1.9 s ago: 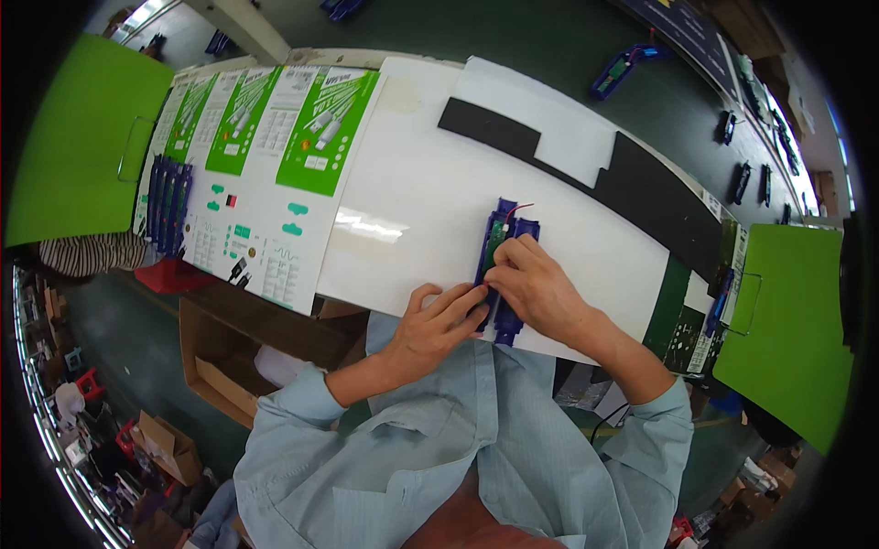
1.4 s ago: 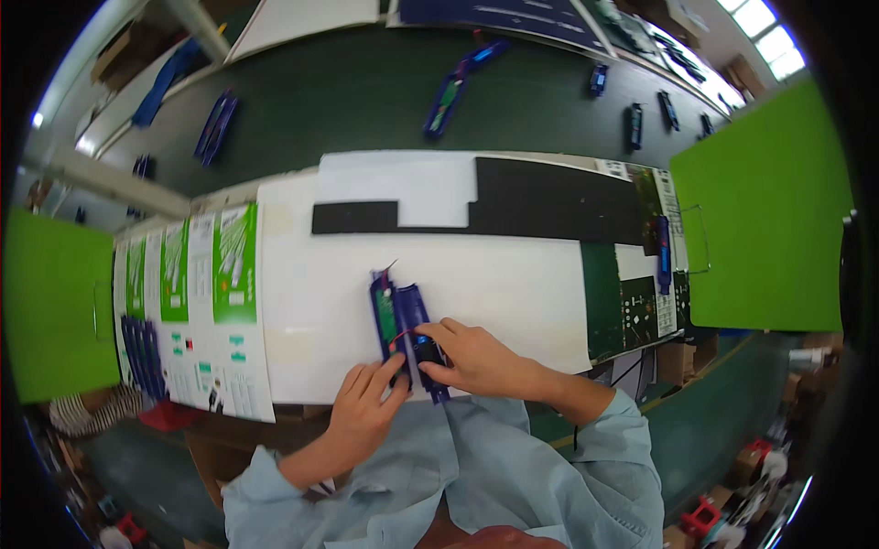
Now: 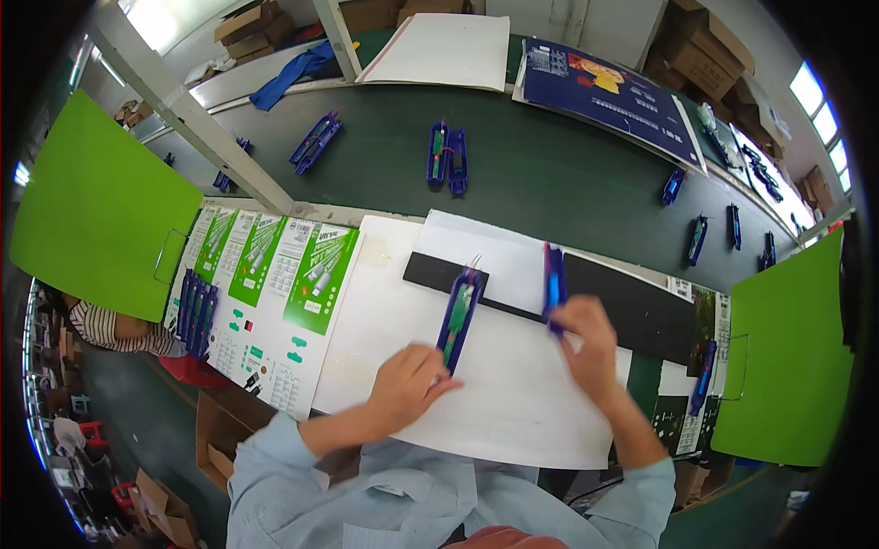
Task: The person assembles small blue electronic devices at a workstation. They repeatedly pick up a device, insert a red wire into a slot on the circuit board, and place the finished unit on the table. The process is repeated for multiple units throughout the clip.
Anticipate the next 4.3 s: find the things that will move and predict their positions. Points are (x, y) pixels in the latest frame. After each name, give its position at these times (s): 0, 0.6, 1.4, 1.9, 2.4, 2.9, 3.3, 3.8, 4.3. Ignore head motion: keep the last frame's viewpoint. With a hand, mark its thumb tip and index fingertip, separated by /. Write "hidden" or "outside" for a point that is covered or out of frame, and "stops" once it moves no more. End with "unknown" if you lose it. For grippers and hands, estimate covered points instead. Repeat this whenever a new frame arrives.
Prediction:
blue casing half with green circuit board: (459, 318) (449, 375) stops
blue casing half with battery: (554, 288) (477, 387) (477, 387) (485, 385) (481, 383) (477, 390) stops
small black foam strip: hidden hidden (497, 369) (475, 406) (468, 406) hidden hidden hidden hidden
left hand: (460, 385)/(444, 375) (478, 306)/(478, 276) (455, 395)/(463, 377) (459, 444)/(471, 429) (457, 445)/(470, 430) (448, 388)/(449, 378) (442, 403)/(443, 393) (438, 400)/(444, 391) (442, 440)/(446, 415)
right hand: (558, 332)/(555, 315) (493, 283)/(501, 262) (509, 359)/(512, 353) (483, 399)/(490, 392) (474, 390)/(480, 367) (462, 389)/(463, 382) stops

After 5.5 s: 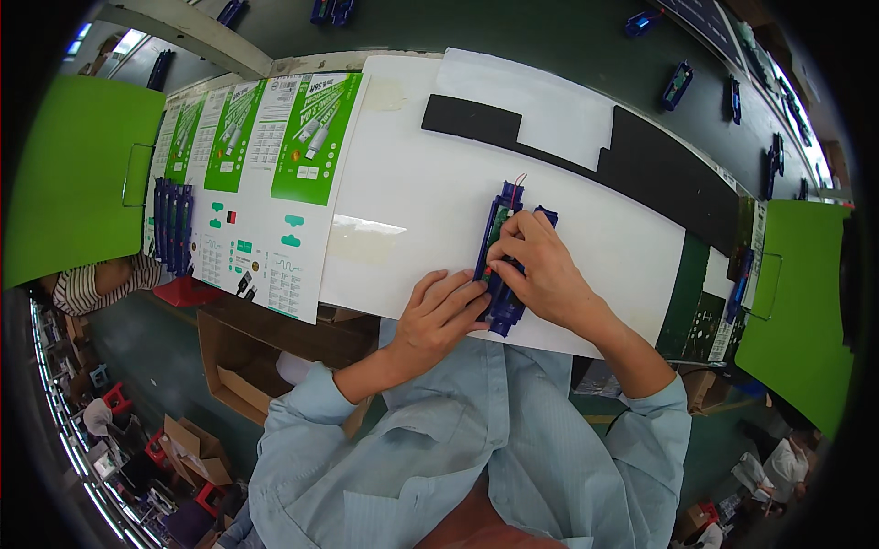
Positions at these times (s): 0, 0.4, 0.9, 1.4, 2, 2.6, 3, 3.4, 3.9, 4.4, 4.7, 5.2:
blue casing half with green circuit board: (494, 244) (493, 241) (473, 224) (495, 8) (432, 1) stops
blue casing half with battery: (519, 272) (518, 268) (503, 245) (517, 27) (458, 9) stops
blue casing half with green circuit board: (676, 85) (676, 85) (676, 85) (676, 85) (659, 51) (497, 237) (492, 244) (492, 244) (492, 244) (492, 244) (484, 233) (491, 235)
blue casing half with battery: (639, 23) (639, 23) (639, 23) (639, 23) (608, 0) (521, 238) (524, 242) (524, 242) (524, 242) (524, 242) (513, 234) (523, 235)
small black foam strip: hidden hidden (520, 262) (536, 27) (468, 11) stops
small black foam strip: hidden hidden hidden hidden hidden hidden hidden hidden (515, 133) (577, 178) (567, 261) (529, 266)
left hand: (481, 327)/(486, 298) (481, 325)/(484, 297) (478, 308)/(476, 288) (527, 40)/(534, 27) (623, 89)/(632, 76) (461, 310)/(471, 296) (444, 128)/(441, 91) (451, 143)/(436, 100) (486, 152)/(491, 129) (475, 203)/(488, 185) (500, 314)/(519, 296) (499, 314)/(524, 295)
right hand: (499, 265)/(501, 263) (500, 273)/(496, 266) (513, 280)/(518, 226) (556, 12)/outside (605, 28)/(611, 18) (495, 312)/(500, 287) (453, 110)/(464, 95) (482, 109)/(480, 97) (513, 137)/(524, 126) (567, 169)/(568, 166) (559, 246)/(560, 243) (528, 248)/(532, 244)

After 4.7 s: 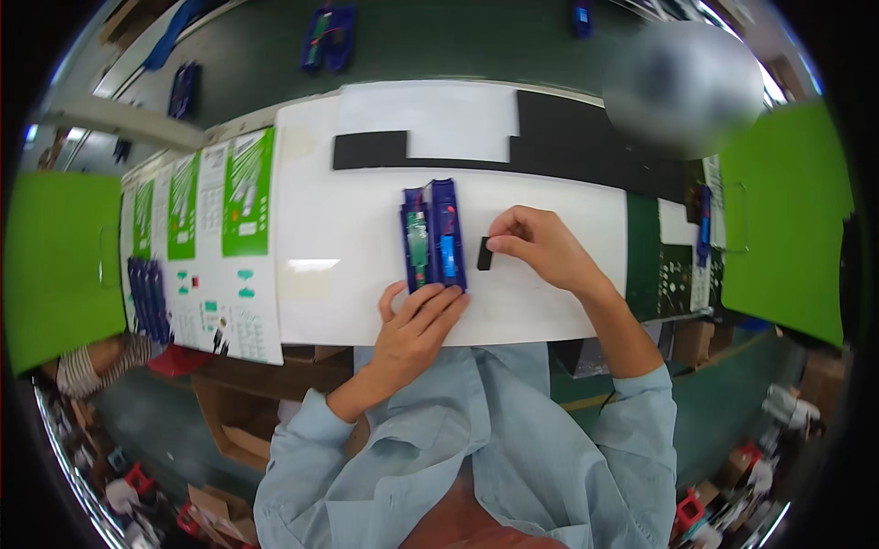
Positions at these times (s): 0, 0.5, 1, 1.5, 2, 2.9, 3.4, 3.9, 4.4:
blue casing half with battery: (446, 240) (456, 239) (458, 237) (444, 249) (444, 249) (443, 265) (449, 268) stops
small black foam strip: (485, 253) (447, 267) (443, 264) (443, 264) (443, 264) hidden hidden hidden (454, 287)
left hand: (450, 320)/(462, 298) (449, 320)/(467, 296) (449, 319)/(465, 299) (417, 240)/(419, 220) (420, 245)/(419, 234) (415, 291)/(420, 278) (435, 328)/(428, 302) (437, 328)/(427, 303) (430, 332)/(423, 305)
right hand: (490, 241)/(492, 237) (460, 250)/(464, 245) (473, 222)/(471, 204) (439, 229)/(438, 225) (436, 240)/(434, 236) (431, 266)/(427, 260) (432, 269)/(432, 266) (434, 278)/(429, 272) (445, 313)/(454, 246)

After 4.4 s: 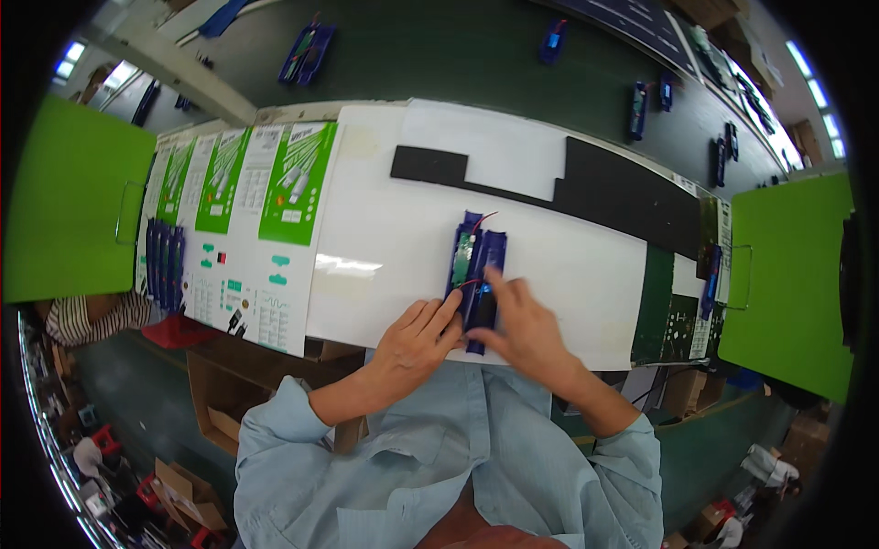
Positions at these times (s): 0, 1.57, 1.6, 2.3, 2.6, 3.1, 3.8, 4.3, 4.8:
blue casing half with green circuit board: (463, 266) (418, 54) stops
blue casing half with battery: (485, 290) (443, 61) stops
blue casing half with green circuit board: (637, 110) (613, 89) (616, 96) (451, 286) (451, 286) (451, 286) (437, 269) (437, 270) (459, 273)
blue casing half with battery: (552, 41) (539, 269) (539, 273) (487, 275) (487, 275) (487, 275) (487, 270) (484, 272) (489, 296)
black foam sheet on white backing: (556, 184) (556, 184) (556, 184) (556, 184) (560, 189) (565, 213) (557, 208) stops
small black foam strip: (485, 307) (449, 68) stops
small black foam strip: hidden hidden hidden hidden (463, 156) (482, 168) (497, 291) (492, 294) (491, 315)
left hand: (456, 347)/(454, 320) (591, 117)/(594, 114) (590, 125)/(594, 122) (454, 220)/(450, 191) (455, 192)/(451, 161) (451, 203)/(452, 168) (481, 344)/(498, 326) (482, 344)/(499, 327) (463, 359)/(481, 345)
right hand: (473, 331)/(492, 269) (523, 334)/(543, 313) (520, 338)/(539, 317) (488, 177)/(489, 157) (465, 164)/(473, 150) (489, 172)/(492, 164) (498, 282)/(500, 277) (491, 282)/(493, 275) (496, 272)/(504, 265)

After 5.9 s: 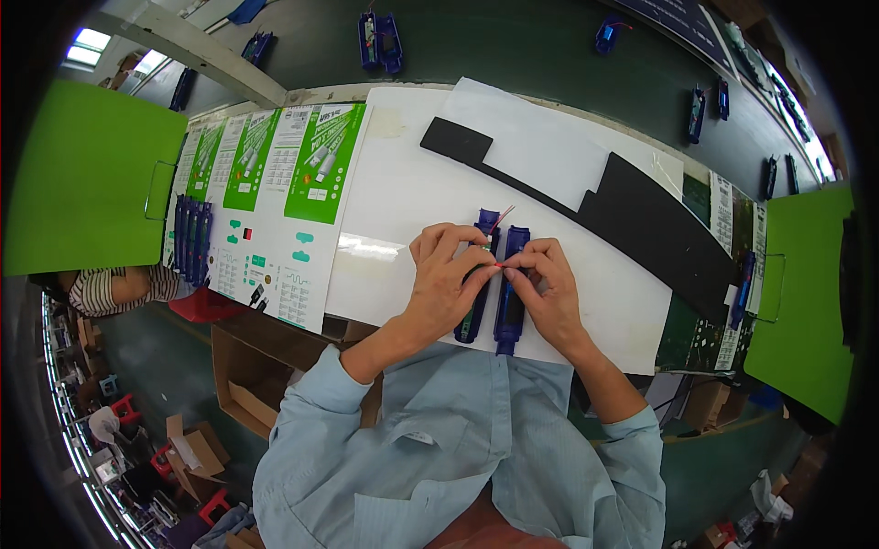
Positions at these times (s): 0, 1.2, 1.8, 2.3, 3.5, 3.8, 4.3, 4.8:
blue casing half with green circuit board: (477, 276) (472, 275) (479, 274) (481, 272) (477, 252) (511, 88) (511, 49) (484, 36)
blue casing half with battery: (512, 291) (508, 291) (503, 295) (504, 294) (502, 278) (531, 117) (540, 58) (514, 44)
blue casing half with battery: (606, 37) (606, 37) (606, 37) (606, 37) (606, 37) (606, 37) (606, 37) outside
black foam sheet on white backing: (586, 196) (586, 196) (586, 196) (586, 196) (586, 196) (586, 196) (578, 186) (551, 192)
small black foam strip: (512, 309) hidden hidden hidden (499, 295) (523, 196) (544, 65) hidden
left hand: (492, 271)/(494, 261) (472, 305)/(475, 292) (474, 347)/(475, 321) (474, 348)/(475, 322) (464, 340)/(465, 318) (510, 143)/(505, 130) (469, 156)/(467, 128) (531, 106)/(535, 81)
right hand: (508, 275)/(508, 265) (491, 278)/(488, 273) (488, 289)/(490, 286) (488, 287)/(488, 284) (502, 318)/(504, 264) (560, 127)/(557, 109) (588, 232)/(583, 198) (509, 16)/outside

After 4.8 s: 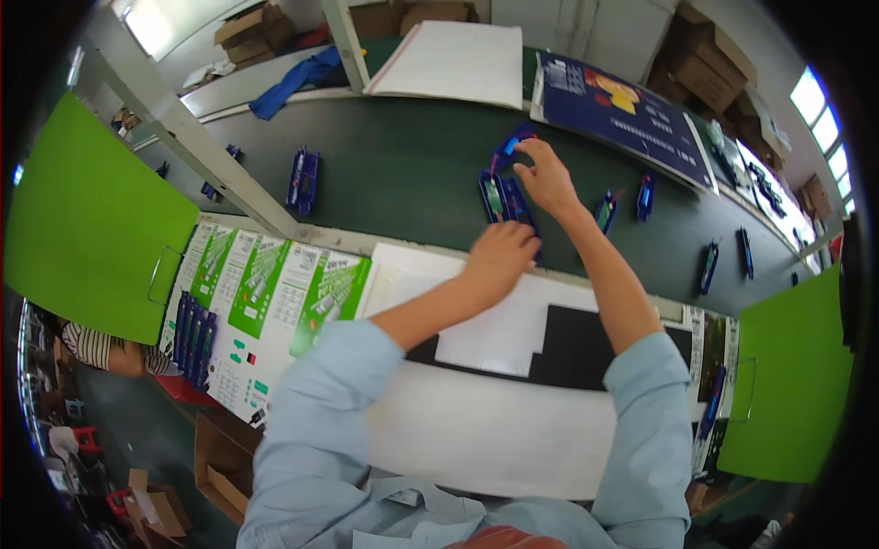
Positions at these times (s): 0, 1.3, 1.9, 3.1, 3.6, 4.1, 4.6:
blue casing half with green circuit board: (493, 200) (452, 365) (456, 324) (384, 266) stops
blue casing half with battery: (519, 209) (440, 392) (442, 352) (402, 270) stops
blue casing half with battery: (514, 145) (483, 440) (479, 444) (479, 444) (479, 444) (484, 437) (485, 435)
black foam sheet on white backing: (536, 350) (536, 350) (536, 350) (532, 361) (528, 374) stops
small black foam strip: hidden hidden hidden (437, 348) (479, 399) (487, 453) (487, 448)
left hand: (528, 271)/(535, 247) (410, 388)/(421, 385) (423, 344)/(438, 332) (417, 368)/(421, 356) (433, 421)/(438, 409) (479, 493)/(481, 476) (473, 496)/(479, 476)
right hand: (518, 171)/(519, 151) (497, 449)/(506, 423) (499, 289)/(492, 279) (442, 342)/(450, 331) (484, 392)/(488, 385) (488, 445)/(496, 438) (501, 449)/(504, 420)

